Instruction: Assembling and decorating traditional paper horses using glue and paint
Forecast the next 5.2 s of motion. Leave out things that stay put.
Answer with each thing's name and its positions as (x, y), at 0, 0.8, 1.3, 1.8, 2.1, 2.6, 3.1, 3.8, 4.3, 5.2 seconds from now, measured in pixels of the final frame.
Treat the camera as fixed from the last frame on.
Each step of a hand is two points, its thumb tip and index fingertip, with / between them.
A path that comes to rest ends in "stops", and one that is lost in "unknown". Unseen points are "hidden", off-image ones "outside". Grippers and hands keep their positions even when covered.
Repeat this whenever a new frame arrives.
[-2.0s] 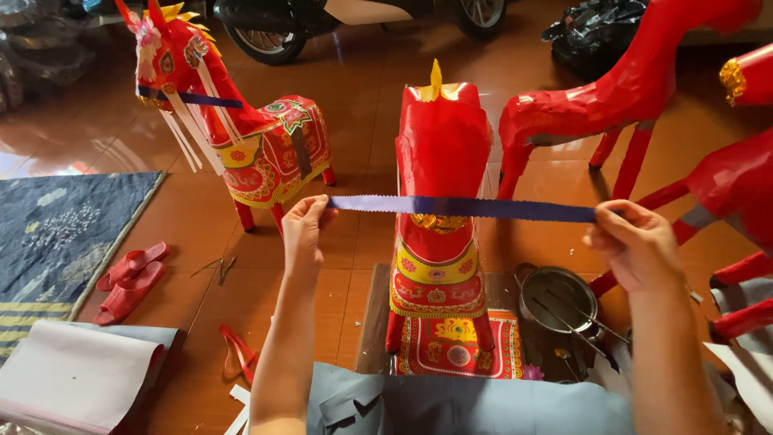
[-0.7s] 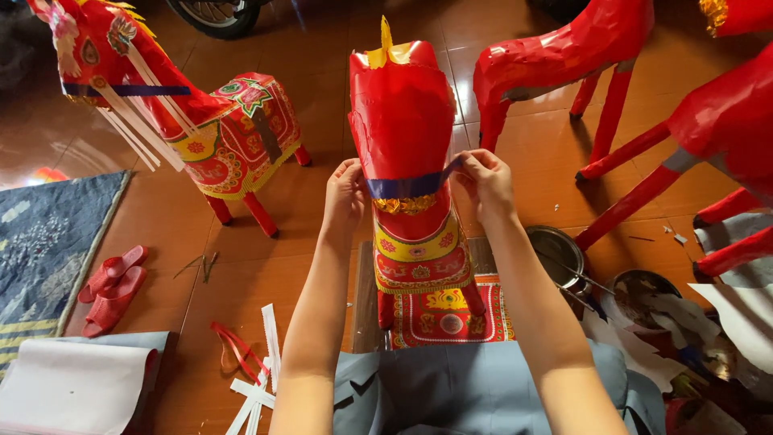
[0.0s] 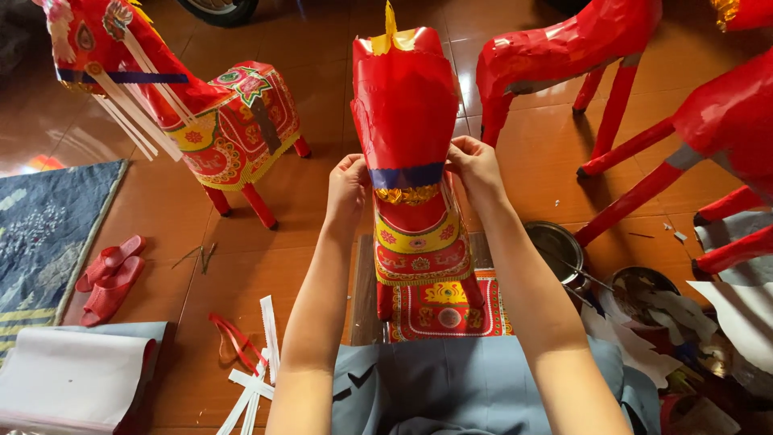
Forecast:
white fringed paper tassel: (252, 383) (252, 383) (252, 383) (252, 383) (252, 383) (252, 383) (252, 383) (249, 397) (214, 395) (361, 371)
left hand: (372, 155)/(370, 157) (374, 145)/(368, 148) (359, 173)/(370, 153) (382, 198)/(369, 188) (379, 198)/(376, 205) (365, 253)/(360, 257) (241, 380)/(243, 385) (235, 380)/(222, 385) (218, 388)/(216, 385) (261, 357)/(258, 355)
right hand: (439, 142)/(441, 147) (427, 145)/(433, 142) (450, 164)/(427, 144) (428, 190)/(439, 178) (439, 193)/(442, 196) (468, 239)/(469, 239) (551, 302)/(550, 297) (546, 309)/(548, 302) (498, 312)/(495, 308) (442, 304)/(441, 304)

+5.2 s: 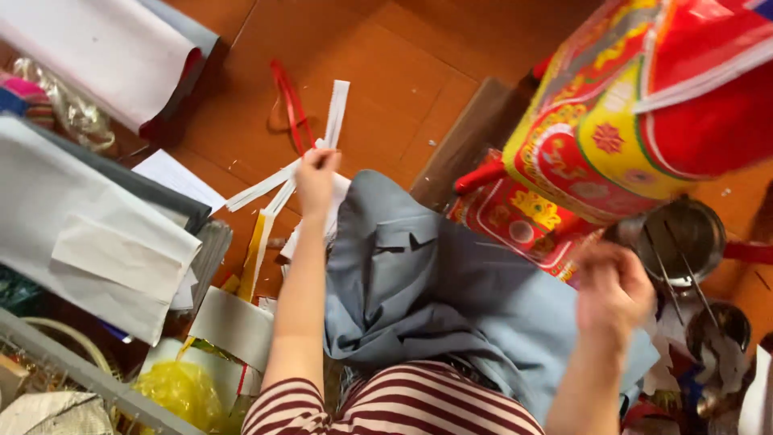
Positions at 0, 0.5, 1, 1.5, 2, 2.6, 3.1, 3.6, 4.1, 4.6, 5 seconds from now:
white fringed paper tassel: (441, 242) (544, 289) (580, 277) (659, 298) (674, 269) (692, 233) outside outside outside outside outside
white fringed paper tassel: (260, 188) (259, 196) (264, 200) hidden hidden (564, 243) (620, 273) (601, 288) (599, 275) outside outside
left hand: (336, 156)/(334, 152) (311, 162)/(299, 154) (300, 161)/(300, 156) (277, 144)/(281, 142) (385, 123)/(384, 122) (616, 242)/(612, 240) (678, 276)/(678, 257) (659, 294)/(676, 275) (656, 274)/(670, 250) outside outside
right hand: (600, 254)/(599, 254) (611, 271)/(613, 272) (600, 263)/(600, 259) (708, 262)/(716, 258) (646, 215)/(640, 211) (688, 223)/(687, 210) (740, 307)/(736, 291) (730, 306)/(725, 302) (767, 294)/(764, 285) outside outside

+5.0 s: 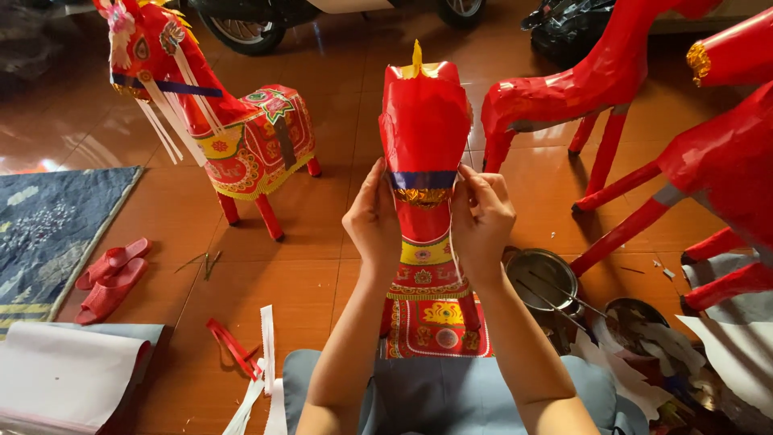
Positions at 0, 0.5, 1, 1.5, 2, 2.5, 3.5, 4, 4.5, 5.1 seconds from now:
white fringed paper tassel: (457, 224) (439, 227) (446, 228) (441, 226) (443, 225) (444, 228) (445, 229) (441, 227) (428, 223) (428, 223)
white fringed paper tassel: (381, 233) (388, 234) (395, 235) (392, 236) (393, 237) (394, 236) (392, 240) (390, 237) (377, 262) (377, 262)
left hand: (383, 180)/(381, 161) (394, 203)/(386, 162) (384, 205)/(381, 168) (391, 207)/(389, 169) (391, 205)/(391, 169) (390, 207)/(385, 168) (396, 208)/(389, 170) (391, 199)/(388, 169) (381, 202)/(357, 178) outside
right hand: (461, 182)/(462, 164) (463, 174)/(462, 160) (472, 185)/(463, 166) (474, 185)/(458, 167) (471, 184)/(456, 167) (472, 195)/(459, 169) (469, 201)/(460, 170) (470, 205)/(458, 173) (486, 227)/(484, 203) outside

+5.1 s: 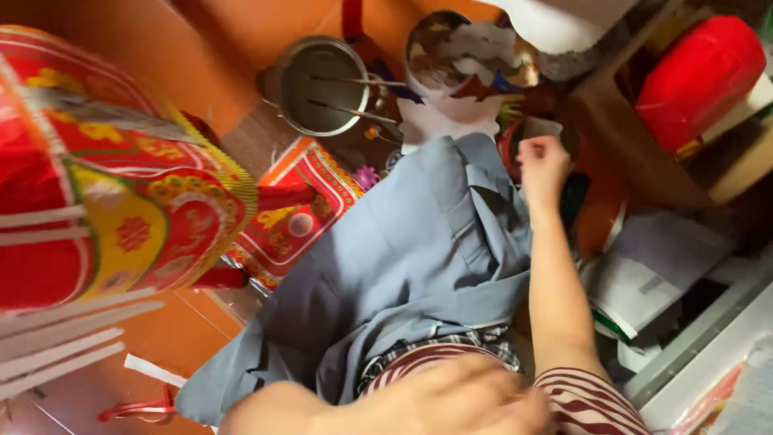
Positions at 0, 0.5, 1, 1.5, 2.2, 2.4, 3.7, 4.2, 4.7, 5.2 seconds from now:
small paper flower ornament: hidden hidden hidden hidden hidden hidden (267, 265) (249, 296) (251, 299) (235, 275)
small paper flower ornament: hidden hidden hidden hidden hidden hidden (297, 213) (295, 161) (293, 121) (239, 217)
left hand: (512, 423)/(539, 396) (519, 348)/(530, 328) (370, 292)/(373, 254) (364, 290)/(366, 254) (365, 288)/(364, 256) (365, 289)/(362, 255) (274, 266)/(269, 262) (248, 297)/(252, 296) (251, 300)/(254, 299) (235, 282)/(226, 267)
right hand: (525, 144)/(524, 144) (571, 111)/(570, 103) (529, 71)/(519, 78) (538, 80)/(529, 82) (526, 73)/(529, 75) (530, 83)/(514, 71) (302, 209)/(293, 206) (296, 109)/(292, 106) (296, 123)/(292, 124) (253, 217)/(234, 213)

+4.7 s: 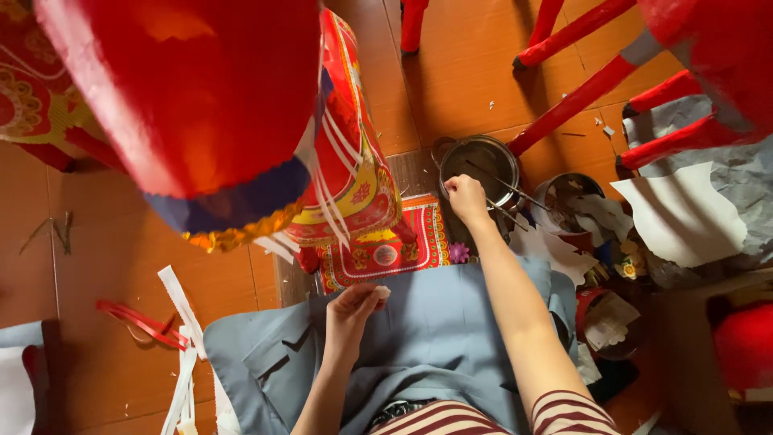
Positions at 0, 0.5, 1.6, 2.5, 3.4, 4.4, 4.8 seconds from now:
small paper flower ornament: (382, 292) (391, 268) (373, 265) hidden hidden hidden hidden
small paper flower ornament: (448, 185) (422, 230) (375, 279) hidden hidden hidden hidden
left hand: (382, 294)/(383, 294) (391, 273)/(387, 258) (370, 274)/(369, 257) (137, 238)/(84, 210) (187, 266)/(121, 219) (205, 275)/(208, 259) (372, 301)/(379, 297)
right hand: (450, 188)/(445, 186) (430, 237)/(423, 226) (379, 292)/(364, 287) (304, 199)/(284, 206) (296, 191)/(286, 164) (518, 216)/(524, 198) (639, 291)/(638, 289)

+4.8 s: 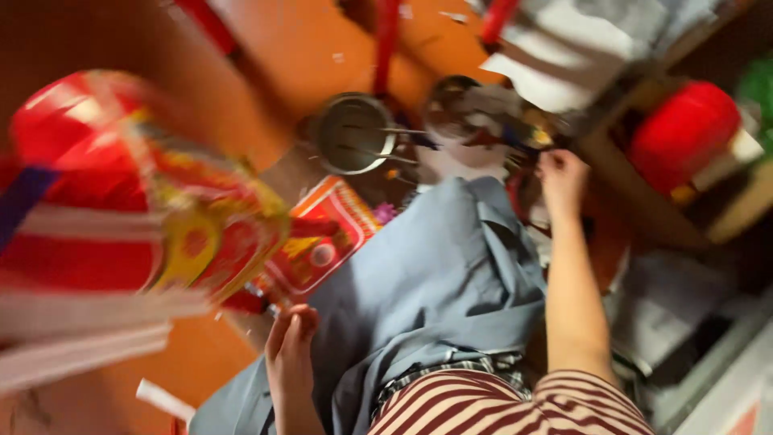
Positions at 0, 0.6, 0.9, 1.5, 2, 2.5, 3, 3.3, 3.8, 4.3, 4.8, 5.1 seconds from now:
folded paper banknote: (542, 194) (542, 194) (542, 194) (551, 199) (561, 195) (543, 196) (549, 187) stops
bunch of gray wavy paper cutouts: (488, 109) (488, 109) (488, 109) (488, 109) (488, 109) (488, 109) (498, 100) (513, 98) (564, 139) hidden hidden hidden
left hand: (296, 318)/(302, 310) (329, 294)/(335, 287) (332, 294)/(337, 286) (332, 297)/(338, 289) (332, 298)/(338, 290) (333, 298)/(341, 291) (336, 297)/(342, 291) (337, 296)/(342, 289) (339, 291)/(345, 285) (335, 294)/(342, 287) stops
right hand: (541, 156)/(540, 155) (555, 173)/(553, 169) (569, 194)/(565, 189) (570, 201)/(562, 194) (572, 189)/(580, 183) (539, 193)/(540, 193) (469, 126)/(471, 93) (498, 93)/(490, 88) (589, 145)/(582, 139) (597, 186)/(597, 176) (467, 111)/(466, 116) (464, 111)/(465, 118)

